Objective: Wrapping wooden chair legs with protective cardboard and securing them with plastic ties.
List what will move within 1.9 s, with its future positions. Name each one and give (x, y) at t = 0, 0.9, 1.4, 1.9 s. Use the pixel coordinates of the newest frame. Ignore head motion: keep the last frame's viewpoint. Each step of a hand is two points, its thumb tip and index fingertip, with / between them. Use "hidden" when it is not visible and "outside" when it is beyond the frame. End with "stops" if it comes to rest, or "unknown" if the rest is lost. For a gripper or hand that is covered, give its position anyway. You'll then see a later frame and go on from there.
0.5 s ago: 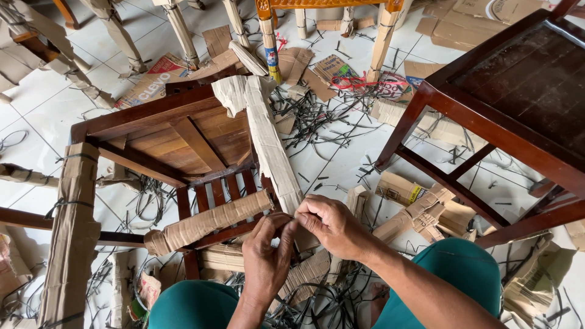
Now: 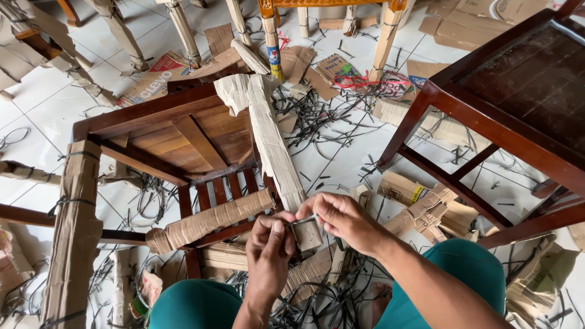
black plastic tie strip: (301, 221) (291, 227) (292, 232) (291, 235)
left hand: (279, 224)/(287, 227) (266, 224)/(273, 236) (284, 238)/(292, 248) (282, 249)/(285, 261)
right hand: (314, 207)/(314, 220) (328, 236)/(332, 246) (325, 277)/(327, 282) outside

